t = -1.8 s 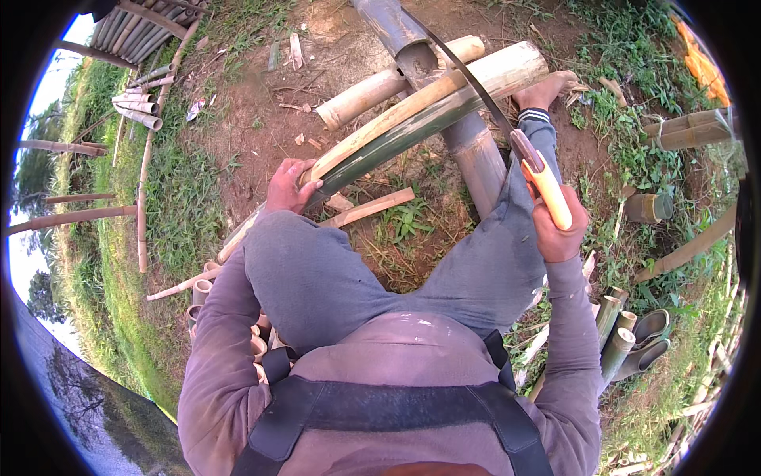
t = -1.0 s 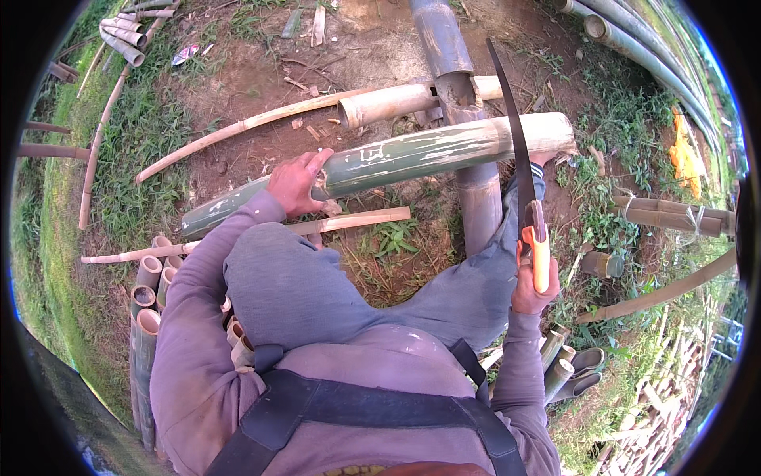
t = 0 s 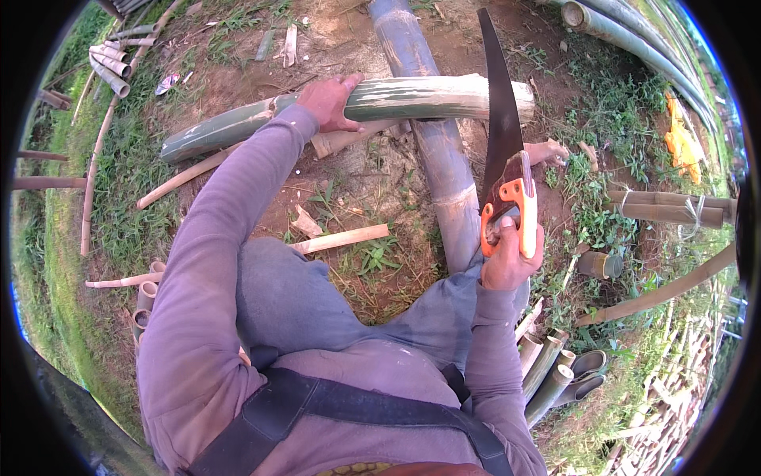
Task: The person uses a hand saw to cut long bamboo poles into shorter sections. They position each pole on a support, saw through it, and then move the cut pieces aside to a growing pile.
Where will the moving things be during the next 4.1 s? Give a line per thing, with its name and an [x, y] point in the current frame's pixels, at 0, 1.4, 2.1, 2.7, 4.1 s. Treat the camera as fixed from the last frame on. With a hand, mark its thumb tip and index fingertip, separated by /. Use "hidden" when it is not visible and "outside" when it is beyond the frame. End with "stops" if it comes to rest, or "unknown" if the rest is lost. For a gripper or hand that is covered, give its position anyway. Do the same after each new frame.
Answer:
hand saw with orange handle: [505, 149] [476, 166] [474, 165] [476, 191] [477, 174]
thick green bamboo pole with pale shaved end: [351, 101] [342, 108] [340, 114] [338, 111] [347, 105]
left hand: [352, 127]/[359, 76] [362, 131]/[356, 85] [363, 134]/[359, 89] [362, 129]/[360, 84] [457, 88]/[421, 75]
right hand: [507, 220]/[514, 218] [471, 237]/[483, 233] [467, 242]/[483, 236] [479, 266]/[500, 244] [478, 251]/[504, 231]

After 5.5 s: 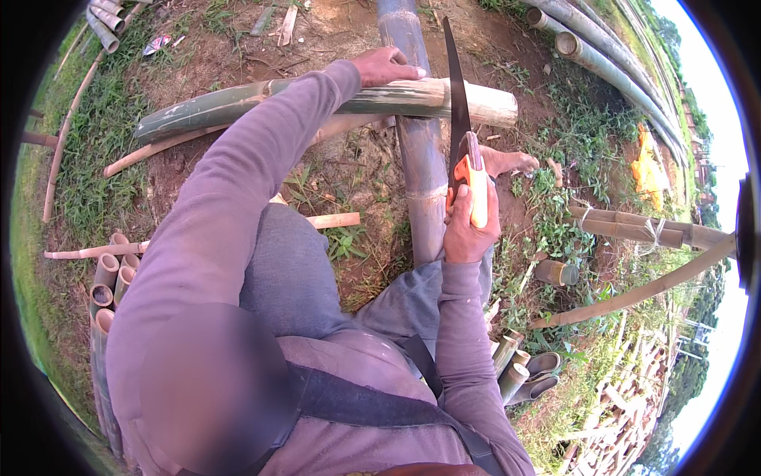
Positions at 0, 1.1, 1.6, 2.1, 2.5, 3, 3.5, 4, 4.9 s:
hand saw with orange handle: [461, 131] [460, 197] [460, 200] [460, 209] [461, 117] [460, 122] [464, 93] [465, 89] [461, 166]
left hand: [420, 80]/[403, 63] [300, 120]/[288, 76] [304, 118]/[289, 73] [304, 120]/[291, 74] [323, 118]/[327, 65] [374, 115]/[379, 77] stops
right hand: [460, 188]/[476, 173] [461, 267]/[481, 244] [463, 264]/[480, 241] [458, 273]/[478, 253] [459, 176]/[484, 156] [466, 175]/[483, 157] [470, 135]/[488, 119] [479, 123]/[489, 109] [468, 227]/[484, 206]

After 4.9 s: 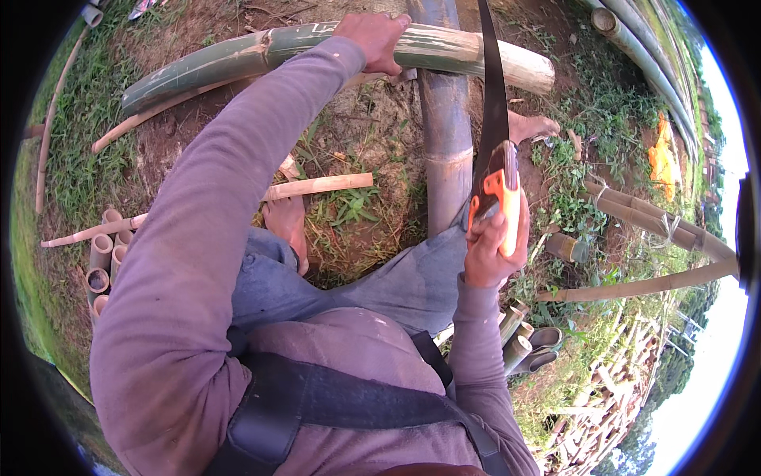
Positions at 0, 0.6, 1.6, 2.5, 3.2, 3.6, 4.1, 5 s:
hand saw with orange handle: [495, 133] [503, 67] [497, 87] [499, 47] [490, 155] [493, 85] [495, 82] [499, 68]
left hand: [393, 65]/[400, 24] [397, 64]/[406, 23] [394, 66]/[401, 23] [392, 65]/[397, 26] [386, 68]/[385, 35] [390, 62]/[395, 29] [390, 63]/[398, 35] [393, 64]/[407, 21]
right hand: [499, 203]/[515, 180] [513, 118]/[526, 103] [515, 147]/[520, 131] [503, 99]/[510, 106] [483, 248]/[490, 247] [492, 154]/[499, 160] [492, 147]/[499, 149] [507, 133]/[525, 119]

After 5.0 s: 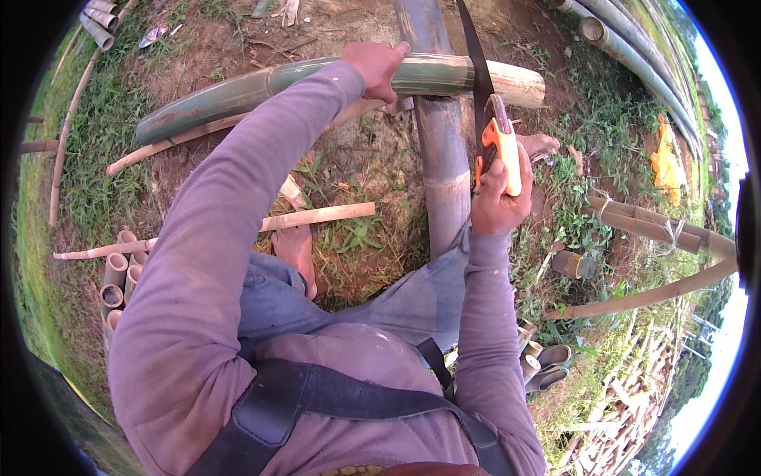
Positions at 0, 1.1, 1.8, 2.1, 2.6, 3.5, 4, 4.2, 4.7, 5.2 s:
hand saw with orange handle: [485, 95] [493, 175] [492, 148] [489, 165] [489, 169] [492, 196] [489, 201] [494, 89] [494, 96] [495, 98]
thick green bamboo pole with pale shaved end: [342, 76] [350, 76] [355, 75] [354, 72] [354, 73] [351, 75] [351, 75] [360, 76] stops
left hand: [389, 97]/[400, 53] [400, 98]/[399, 54] [404, 99]/[399, 58] [401, 97]/[394, 61] [401, 101]/[396, 75] [396, 95]/[399, 54] [394, 98]/[396, 58] [401, 95]/[405, 54] stops
right hand: [496, 158]/[514, 142] [494, 250]/[515, 229] [493, 210]/[511, 191] [490, 238]/[509, 216] [488, 257]/[506, 234] [499, 272]/[518, 246] [491, 278]/[511, 253] [497, 133]/[513, 117] [494, 144]/[513, 129] [496, 152]/[515, 136]

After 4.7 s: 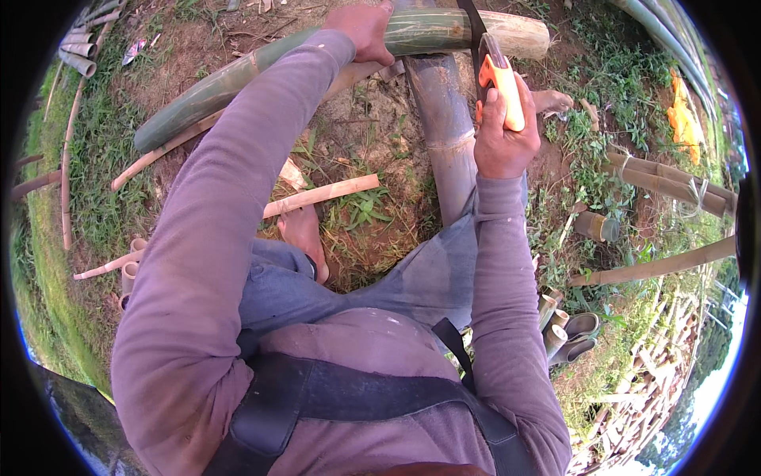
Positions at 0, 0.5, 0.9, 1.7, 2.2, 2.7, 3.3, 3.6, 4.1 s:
hand saw with orange handle: [483, 42] [484, 44] [486, 109] [476, 49] [482, 40] [498, 145] [493, 118] [489, 75] [489, 74]
right hand: [491, 93]/[510, 75] [495, 102]/[514, 83] [493, 174]/[517, 152] [488, 111]/[509, 91] [493, 109]/[516, 88] [508, 221]/[534, 195] [501, 184]/[524, 161] [501, 149]/[521, 129] [503, 143]/[523, 124]

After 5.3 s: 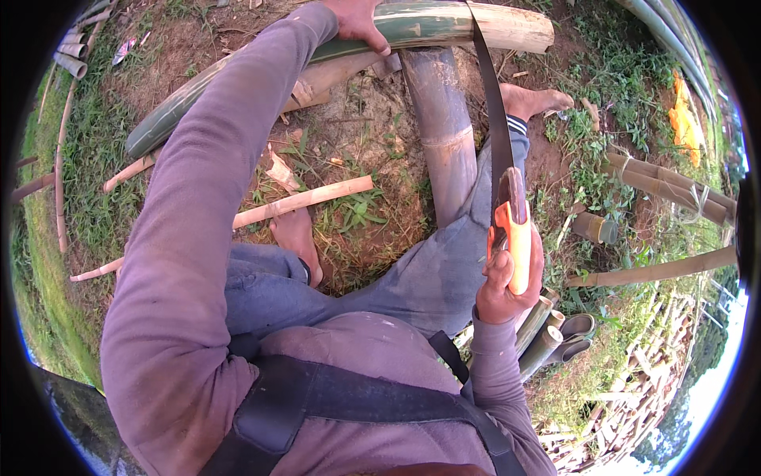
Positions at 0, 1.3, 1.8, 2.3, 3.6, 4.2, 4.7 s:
hand saw with orange handle: [502, 157] [499, 164] [493, 149] [488, 128] [491, 54] [502, 85] [565, 160]
left hand: [382, 52]/[381, 15] [380, 54]/[375, 19] [377, 53]/[371, 21] [377, 51]/outside [371, 50]/outside stops
right hand: [507, 228]/[531, 200] [508, 245]/[517, 215] [504, 213]/[515, 184] [494, 185]/[510, 160] [487, 121]/[508, 101] [497, 147]/[516, 130] [536, 182]/[559, 179]

